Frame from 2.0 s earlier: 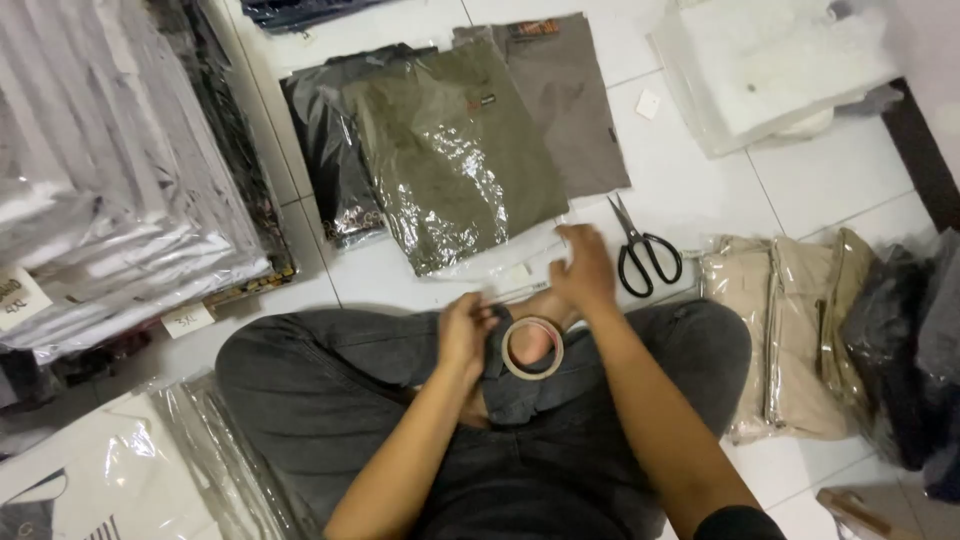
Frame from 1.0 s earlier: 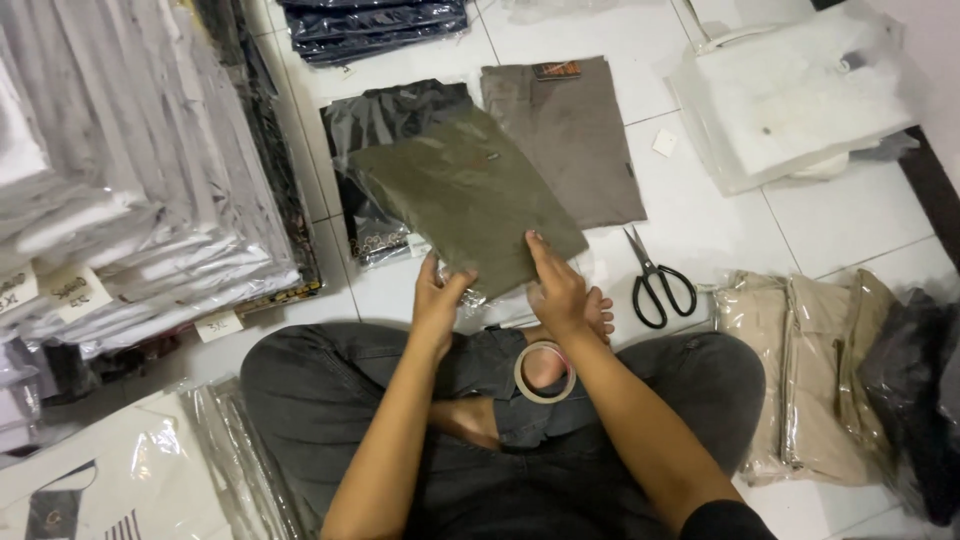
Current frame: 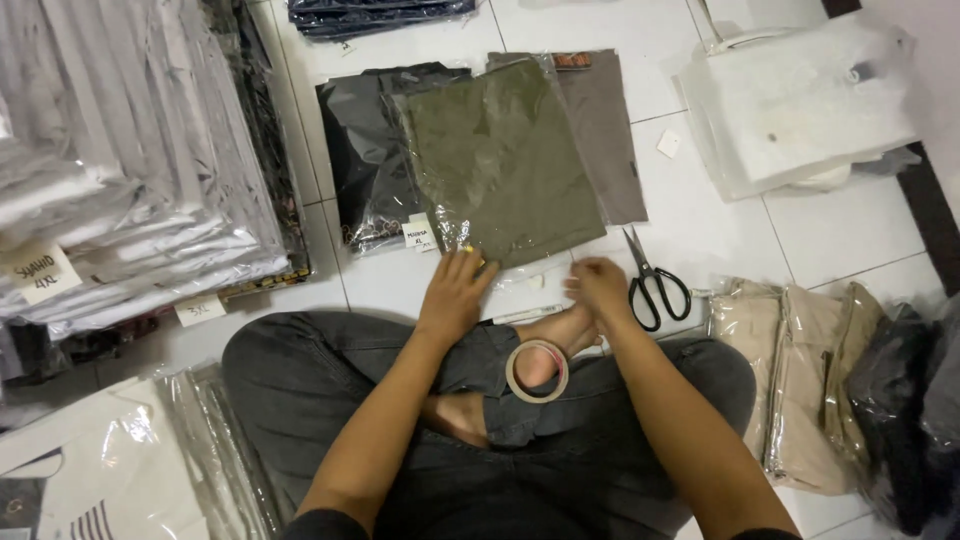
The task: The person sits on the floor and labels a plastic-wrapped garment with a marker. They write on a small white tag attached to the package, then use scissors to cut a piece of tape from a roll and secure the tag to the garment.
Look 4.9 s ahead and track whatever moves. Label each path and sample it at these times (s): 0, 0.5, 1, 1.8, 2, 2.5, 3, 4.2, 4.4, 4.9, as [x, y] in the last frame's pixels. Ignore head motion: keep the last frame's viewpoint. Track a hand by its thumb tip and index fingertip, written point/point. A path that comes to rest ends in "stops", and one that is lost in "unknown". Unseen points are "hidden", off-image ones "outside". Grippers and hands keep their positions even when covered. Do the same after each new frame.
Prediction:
olive green garment in plastic wrap: [499, 165] [500, 172] [500, 173] [496, 174] [500, 172] [500, 173] [493, 181] [505, 197] stops
white tag with handwritten text: [468, 251] [466, 268] [449, 250] [440, 255] [439, 254] [449, 257] [449, 267] [623, 230] [619, 225] [632, 220]
left hand: [475, 300]/[493, 265] [471, 292]/[449, 254] [447, 265]/[448, 254] [448, 263]/[443, 258] [442, 265]/[440, 264] [443, 269]/[447, 270] [448, 271]/[449, 271] [603, 232]/[613, 225] [596, 238]/[608, 226] [595, 243]/[605, 222]
right hand: [571, 269]/[577, 263] [561, 281]/[558, 268] [559, 273]/[563, 278] [550, 274]/[554, 279] [546, 275]/[552, 278] [551, 274]/[557, 278] [523, 291]/[521, 292] [626, 232]/[629, 230] [623, 228]/[625, 227] [622, 238]/[613, 221]

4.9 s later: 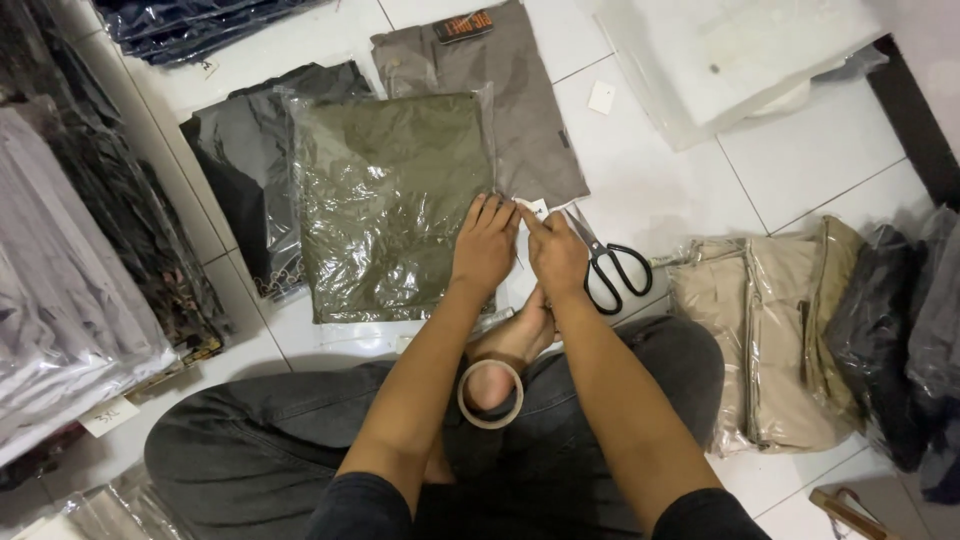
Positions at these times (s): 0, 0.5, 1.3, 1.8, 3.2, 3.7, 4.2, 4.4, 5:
olive green garment in plastic wrap: [391, 207] [391, 207] [394, 202] [387, 199] [413, 175] stops
white tag with handwritten text: [537, 210] [539, 209] [515, 211] [511, 231] stops
left hand: [510, 237]/[516, 211] [512, 242]/[518, 209] [410, 262]/[417, 248] [322, 328]/[305, 324] [343, 328]/[387, 301] [348, 317]/[368, 296] [345, 321]/[359, 302] [339, 317]/[352, 303] [327, 301]/[335, 298]
right hand: [536, 228]/[521, 211] [543, 229]/[528, 197] [519, 222]/[517, 198] [408, 347]/[402, 329] [440, 333]/[426, 295] [436, 331]/[441, 313] [457, 312]/[450, 295] [456, 311]/[453, 301] [469, 291]/[481, 297]

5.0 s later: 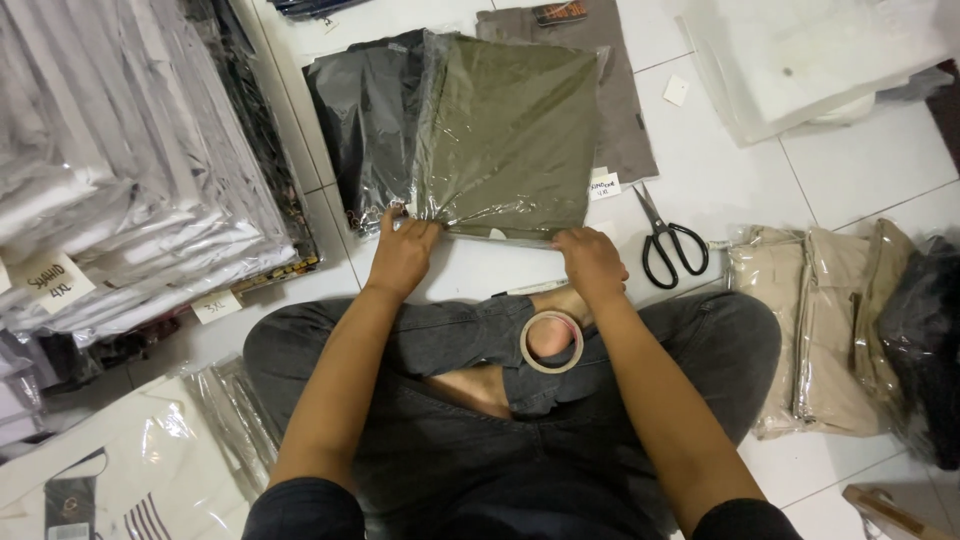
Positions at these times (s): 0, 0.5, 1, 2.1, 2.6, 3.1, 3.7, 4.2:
left hand: [429, 233]/[434, 232] [428, 229]/[421, 231] [433, 230]/[420, 231] [416, 227]/[415, 229] [419, 229]/[412, 229] [420, 231]/[411, 232] [423, 235]/[413, 234] [439, 221]/[412, 214]
right hand: [554, 241]/[562, 249] [565, 252]/[564, 251] [578, 246]/[578, 245] [576, 241]/[604, 229] [548, 251]/[510, 239] [548, 244]/[509, 226] [492, 271]/[481, 232] [508, 258]/[507, 210]

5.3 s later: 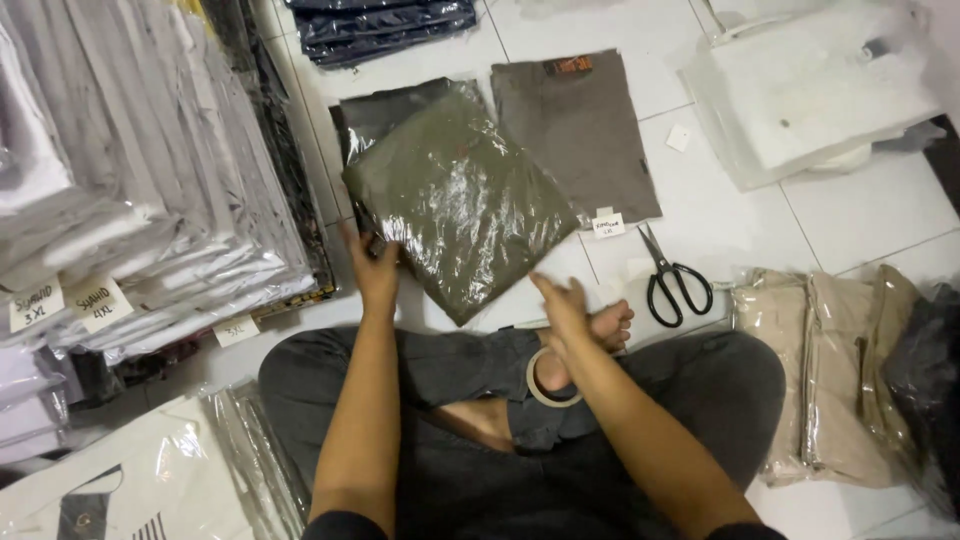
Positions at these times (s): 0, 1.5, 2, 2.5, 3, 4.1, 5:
small blank white tag: [638, 268] hidden [605, 258] [500, 283] [463, 239] [463, 243] [477, 241]
white marker pen: [526, 324] [526, 324] [526, 324] [526, 324] [526, 324] [545, 268] [604, 271]
left hand: [395, 239]/[364, 227] [523, 334]/[526, 325] [516, 319]/[504, 299] [497, 294]/[483, 268] [461, 258]/[462, 247] [462, 267]/[453, 247] [483, 272]/[477, 250]
right hand: [531, 273]/[574, 280] [646, 272]/[642, 248] [604, 266]/[601, 253] [573, 273]/[565, 252] [583, 307]/[575, 299] [570, 275]/[561, 244] [600, 264]/[598, 252]

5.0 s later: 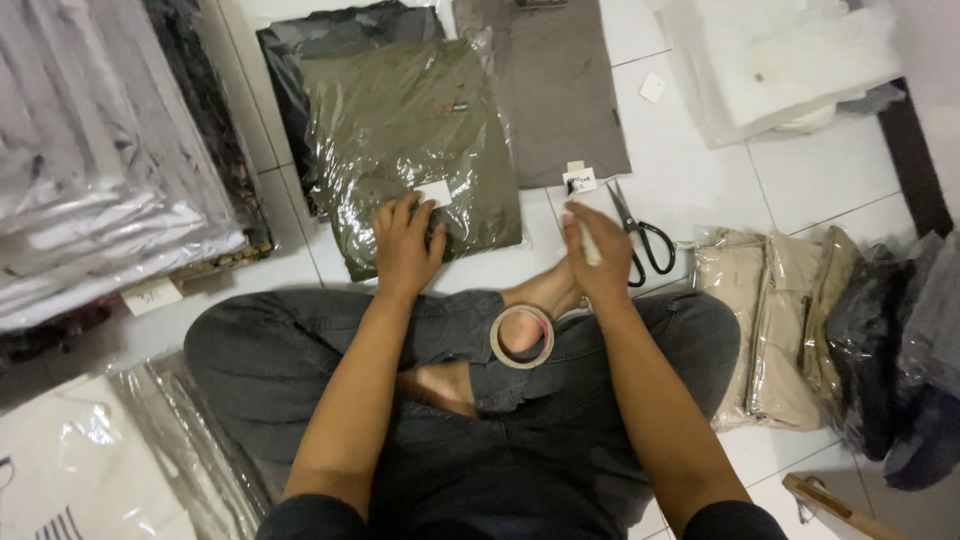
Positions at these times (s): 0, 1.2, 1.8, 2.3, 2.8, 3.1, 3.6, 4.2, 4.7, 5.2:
white marker pen: [583, 229] [550, 273] [640, 250] [622, 256] [601, 281] [527, 226] [478, 196] [468, 199] [463, 197] [459, 198]
roll of clear tape: [521, 336] [521, 336] [567, 242] [550, 232] stops
left hand: [440, 229]/[433, 204] [474, 274]/[472, 306] [541, 250]/[536, 244] [473, 314]/[468, 308] [367, 288]/[376, 264] [388, 228]/[391, 206] [414, 212]/[407, 196] stops
right hand: [568, 222]/[566, 208] [539, 265]/[526, 271] [638, 238]/[621, 229] [581, 254]/[591, 246] [552, 256]/[540, 235] [476, 226]/[472, 219] [437, 201]/[436, 189] [430, 200]/[440, 196] [429, 197]/[437, 198] [423, 201]/[431, 200]

